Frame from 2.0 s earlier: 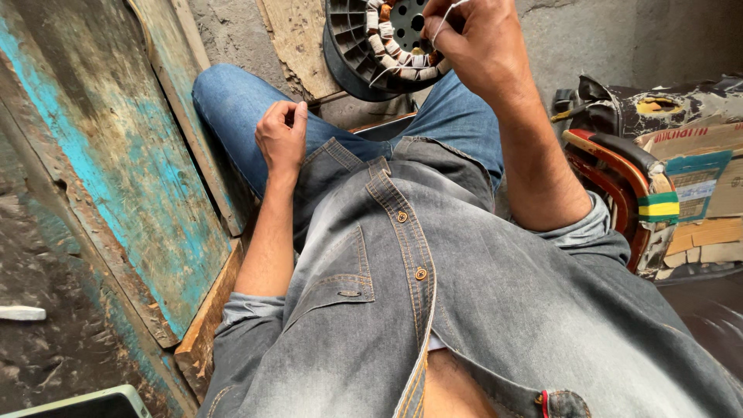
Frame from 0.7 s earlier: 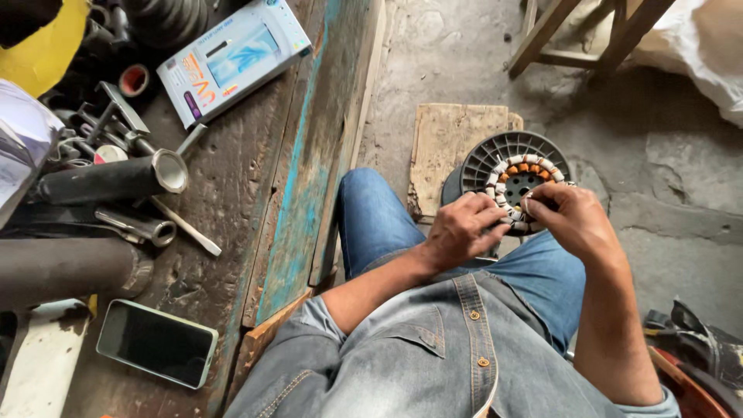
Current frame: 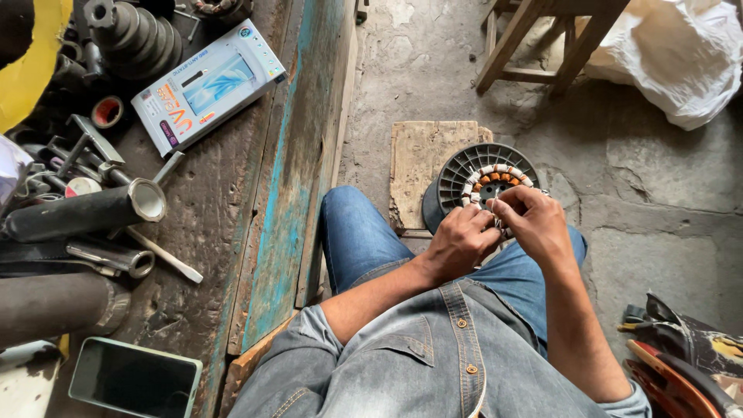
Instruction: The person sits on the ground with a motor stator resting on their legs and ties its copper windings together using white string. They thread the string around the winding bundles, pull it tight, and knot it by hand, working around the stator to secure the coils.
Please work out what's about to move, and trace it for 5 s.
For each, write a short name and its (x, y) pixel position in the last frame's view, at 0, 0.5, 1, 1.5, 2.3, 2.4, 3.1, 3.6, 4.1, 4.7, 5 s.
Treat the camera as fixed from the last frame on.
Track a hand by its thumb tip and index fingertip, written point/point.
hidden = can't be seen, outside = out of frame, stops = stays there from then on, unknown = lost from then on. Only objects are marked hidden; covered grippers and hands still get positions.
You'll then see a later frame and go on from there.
white string: (495, 212) (534, 204) (526, 209) (539, 222) (544, 206) (541, 213) (543, 217) (532, 205) (531, 205) (548, 214) (538, 184)
left hand: (499, 241)/(492, 236) (523, 235)/(518, 227) (544, 218)/(531, 205) (554, 192)/(547, 193) (559, 218)/(532, 218) (558, 220)/(529, 227) (542, 223)/(539, 234) (529, 217)/(528, 223) (529, 207)/(529, 209) (547, 210)/(559, 190) (530, 151)/(545, 102)
right hand: (495, 204)/(502, 202) (533, 225)/(530, 222) (533, 234)/(535, 227) (542, 237)/(543, 228) (551, 237)/(557, 225) (549, 237)/(555, 226) (550, 236)/(554, 227) (540, 219)/(545, 218) (544, 221)/(548, 214) (546, 220)/(542, 228) (546, 236)/(543, 246)

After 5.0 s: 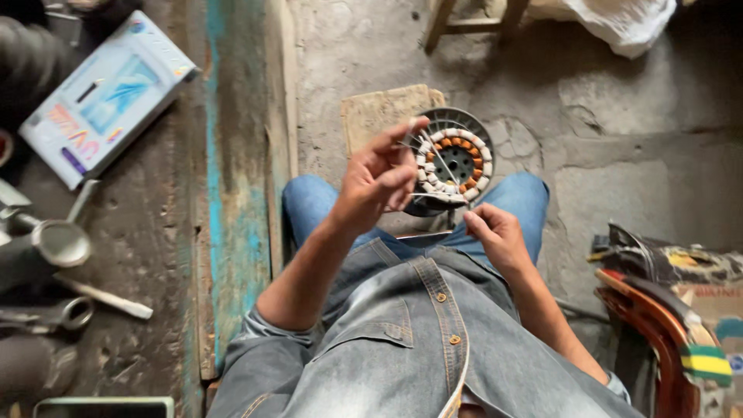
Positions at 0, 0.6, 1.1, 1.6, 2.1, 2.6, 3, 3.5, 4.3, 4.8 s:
white string: (443, 180) (426, 208) (420, 209) (430, 229) (461, 235) (355, 232) (361, 245) (372, 234) (370, 262) (345, 199)
left hand: (409, 171)/(421, 122) (426, 204)/(428, 134) (424, 215)/(424, 150) (407, 208)/(407, 143) (433, 297)/(471, 225) (221, 246)/(279, 179) (255, 299)/(316, 157) (188, 175)/(219, 181) (212, 295)/(281, 249) unknown
right hand: (468, 216)/(468, 224) (474, 218)/(482, 211) (462, 217)/(466, 209) (473, 231)/(484, 233) (461, 228)/(459, 229) (486, 239)/(485, 236) (484, 243)/(484, 242) (559, 283)/(551, 282) (554, 280)/(544, 284) (557, 322)/(550, 333)

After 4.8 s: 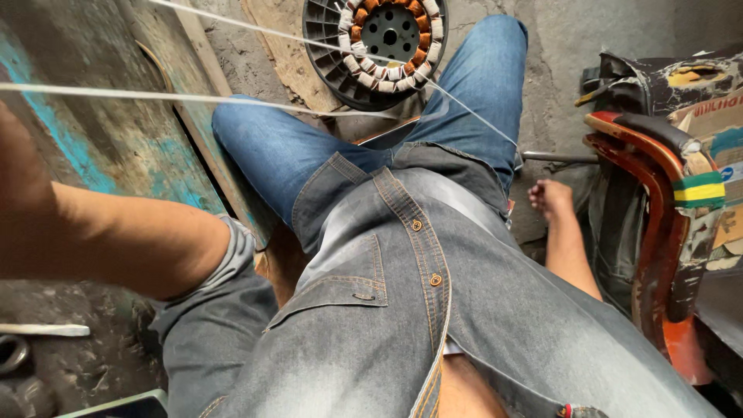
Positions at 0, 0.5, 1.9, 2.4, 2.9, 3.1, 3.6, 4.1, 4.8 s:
white string: (258, 97) (222, 43) (440, 93) (515, 114) (501, 136) (488, 126) (453, 98) (468, 117) (457, 120)
right hand: (532, 165)/(526, 177) (483, 93)/(484, 80) (459, 117)/(460, 122) (596, 140)/(591, 162) (556, 201)/(571, 204) (558, 139)/(576, 132) (468, 118)/(467, 133) (492, 156)/(493, 166) (486, 174)/(480, 176)

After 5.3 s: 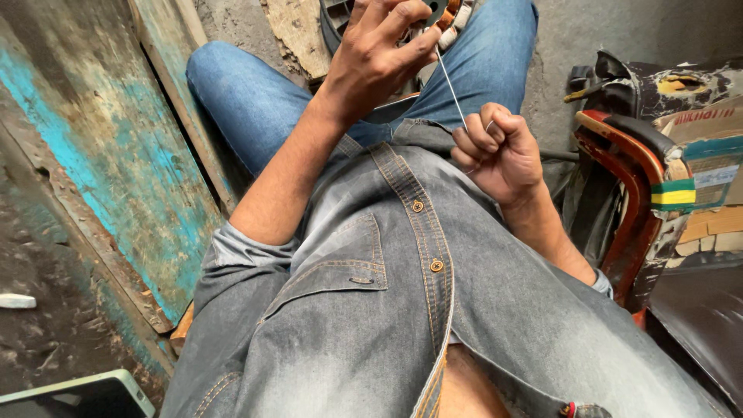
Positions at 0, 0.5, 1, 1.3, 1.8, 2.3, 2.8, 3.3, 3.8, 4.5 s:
white string: (453, 93) (443, 89) (451, 92) (441, 97) (430, 103) (407, 104) (429, 96) (517, 35) (485, 67) (481, 22)
left hand: (431, 54)/(431, 33) (430, 58)/(423, 31) (430, 57)/(428, 35) (425, 58)/(430, 35) (423, 64)/(421, 45) (412, 59)/(428, 35) (422, 87)/(433, 61) (430, 127)/(429, 117) (472, 107)/(467, 89) (474, 66)/(486, 7)
right hand: (498, 110)/(504, 140) (479, 110)/(490, 134) (473, 142)/(483, 167) (460, 154)/(471, 175) (431, 169)/(452, 177) (384, 172)/(406, 174) (422, 156)/(427, 158) (574, 67)/(580, 70) (517, 57)/(514, 55) (502, 35)/(491, 39)

